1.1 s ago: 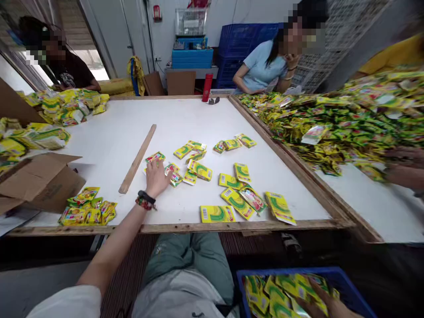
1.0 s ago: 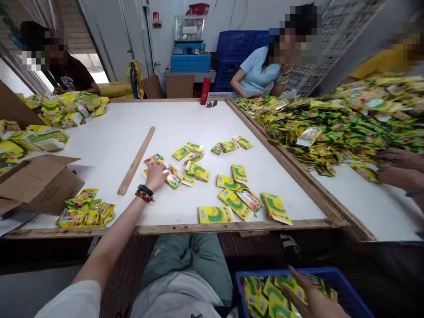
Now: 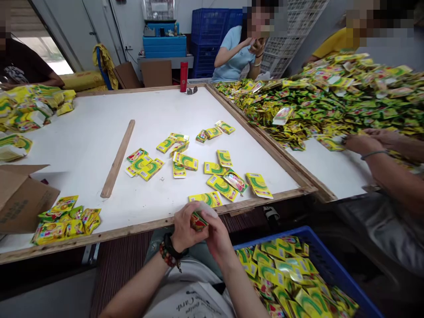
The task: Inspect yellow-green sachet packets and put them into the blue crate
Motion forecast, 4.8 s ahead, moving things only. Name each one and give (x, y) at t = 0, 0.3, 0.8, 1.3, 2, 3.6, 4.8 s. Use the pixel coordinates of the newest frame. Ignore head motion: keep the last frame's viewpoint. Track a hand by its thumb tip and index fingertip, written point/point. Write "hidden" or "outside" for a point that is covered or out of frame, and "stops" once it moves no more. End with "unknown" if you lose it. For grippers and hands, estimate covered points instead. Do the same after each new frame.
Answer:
yellow-green sachet packet: (199, 220) (198, 213) (195, 209) hidden hidden hidden hidden
yellow-green sachet packet: (151, 169) (151, 169) (151, 169) (152, 167) (192, 213) hidden hidden
yellow-green sachet packet: (137, 155) (137, 155) (137, 155) (137, 155) (137, 155) (143, 159) (199, 211)
left hand: (203, 223)/(199, 205) (205, 220)/(197, 200) (204, 217)/(198, 203) (157, 175)/(152, 169) (199, 221)/(185, 198) (147, 161)/(142, 158) (205, 218)/(194, 197)
right hand: (201, 211)/(195, 203) (196, 220)/(193, 204) (193, 214)/(189, 198) unknown

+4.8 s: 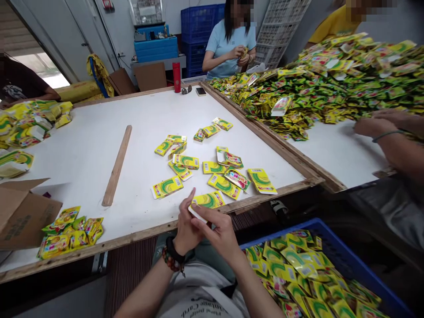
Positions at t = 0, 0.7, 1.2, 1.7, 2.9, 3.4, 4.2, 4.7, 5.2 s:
yellow-green sachet packet: (198, 215) (251, 232) (240, 215) hidden hidden hidden hidden hidden hidden
yellow-green sachet packet: (167, 187) (168, 184) (171, 185) (180, 208) (205, 210) (210, 214) hidden hidden hidden
yellow-green sachet packet: (185, 162) (185, 162) (185, 162) (185, 162) (185, 162) (185, 162) (192, 196) (197, 213) (200, 217)
left hand: (208, 220)/(194, 200) (188, 204)/(181, 184) (168, 189)/(163, 178) (183, 216)/(179, 201) (213, 221)/(205, 200) (217, 227)/(212, 201) (196, 190)/(192, 188) (206, 219)/(191, 201) (211, 221)/(199, 202)
right hand: (195, 216)/(189, 205) (254, 230)/(248, 214) (232, 208)/(228, 196) (259, 239)/(262, 221) (201, 216)/(196, 203) (211, 216)/(201, 201) (195, 208)/(196, 184) (206, 206)/(193, 201) (200, 208)/(194, 197)

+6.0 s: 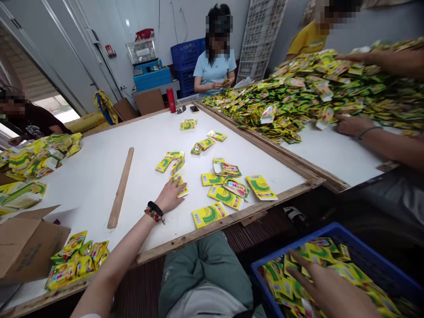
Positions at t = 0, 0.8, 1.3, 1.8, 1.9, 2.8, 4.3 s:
yellow-green sachet packet: (180, 185) (187, 225) (195, 229) (193, 224) (195, 223) hidden hidden
left hand: (180, 197)/(186, 185) (200, 230)/(179, 216) (211, 237)/(192, 216) (209, 231)/(200, 220) (210, 234)/(202, 220) (204, 226)/(202, 208) (212, 225)/(213, 220)
right hand: (291, 261)/(286, 252) (200, 237)/(192, 224) (194, 236)/(188, 221) (193, 231)/(186, 213) (197, 232)/(186, 216) unknown

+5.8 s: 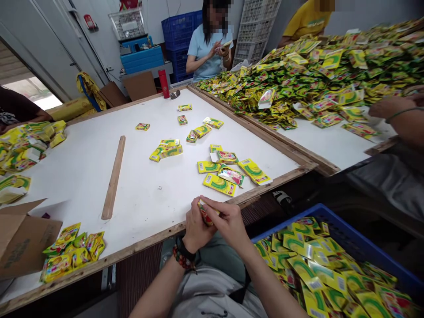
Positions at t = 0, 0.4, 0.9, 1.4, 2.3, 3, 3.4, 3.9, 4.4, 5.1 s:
yellow-green sachet packet: (207, 213) (227, 216) hidden hidden hidden hidden hidden hidden hidden hidden
yellow-green sachet packet: (219, 185) (219, 185) (223, 184) (210, 208) (204, 216) hidden hidden hidden hidden hidden
yellow-green sachet packet: (209, 167) (209, 167) (209, 167) (209, 167) (209, 167) (213, 167) (194, 182) (197, 210) (197, 213) (234, 222)
left hand: (215, 218)/(200, 199) (220, 227)/(213, 196) (220, 189)/(230, 180) (213, 213)/(203, 187) (212, 221)/(200, 203) (211, 175)/(209, 164) (194, 191)/(197, 183) (206, 214)/(184, 194) (205, 218)/(188, 196) (221, 221)/(217, 204)
right hand: (205, 206)/(198, 197) (231, 205)/(227, 193) (270, 232)/(265, 221) (221, 192)/(215, 189) (202, 208)/(194, 201) (290, 245)/(286, 238) (232, 215)/(227, 197) (201, 200)/(199, 209) (193, 217)/(185, 205) (240, 223)/(231, 212)

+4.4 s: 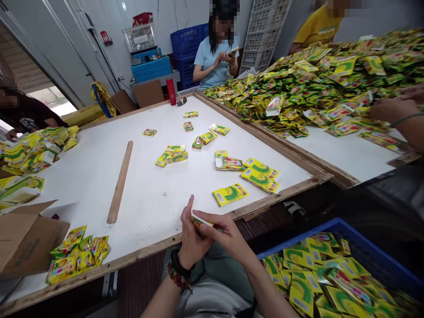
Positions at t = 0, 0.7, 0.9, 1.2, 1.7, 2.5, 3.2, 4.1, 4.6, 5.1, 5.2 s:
yellow-green sachet packet: (202, 222) (242, 234) hidden hidden hidden hidden hidden hidden hidden hidden hidden
yellow-green sachet packet: (230, 194) (230, 194) (235, 194) (229, 190) (208, 219) (209, 224) hidden hidden hidden hidden hidden
yellow-green sachet packet: (260, 181) (260, 181) (260, 181) (260, 181) (260, 181) (260, 181) (260, 181) (209, 219) (208, 220) (255, 237) hidden
left hand: (211, 227)/(193, 204) (227, 232)/(223, 213) (230, 203)/(230, 194) (223, 199)/(230, 193) (217, 227)/(196, 203) (218, 225)/(208, 213) (214, 219)/(213, 216) (218, 222)/(203, 205) (219, 225)/(208, 206) (228, 233)/(219, 212) (227, 228)/(224, 215)
right hand: (198, 226)/(190, 213) (248, 235)/(238, 222) unknown

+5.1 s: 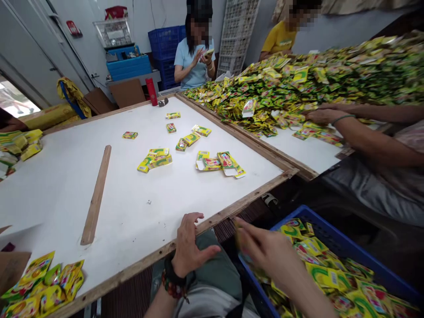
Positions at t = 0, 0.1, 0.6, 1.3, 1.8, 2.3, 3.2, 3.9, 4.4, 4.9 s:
yellow-green sachet packet: (227, 163) (227, 163) (211, 187) (199, 223) (196, 222) hidden hidden hidden hidden hidden
yellow-green sachet packet: (237, 170) (237, 170) (237, 170) (237, 170) (237, 170) (237, 170) (199, 224) (203, 222) (200, 225) hidden
left hand: (214, 238)/(205, 217) (213, 233)/(209, 219) (205, 224)/(205, 201) (208, 226)/(195, 209) (207, 224)/(199, 212) (192, 215)/(193, 212) (208, 230)/(192, 213) (210, 228)/(199, 214) (213, 236)/(203, 218) (161, 168)/(156, 157)
right hand: (237, 231)/(230, 220) (258, 219)/(257, 211) (222, 179)/(215, 181) (197, 228)/(190, 213) (195, 219)/(188, 206) (241, 219)/(236, 210) (205, 216)/(195, 212) (200, 214)/(191, 208) (207, 229)/(195, 215) unknown

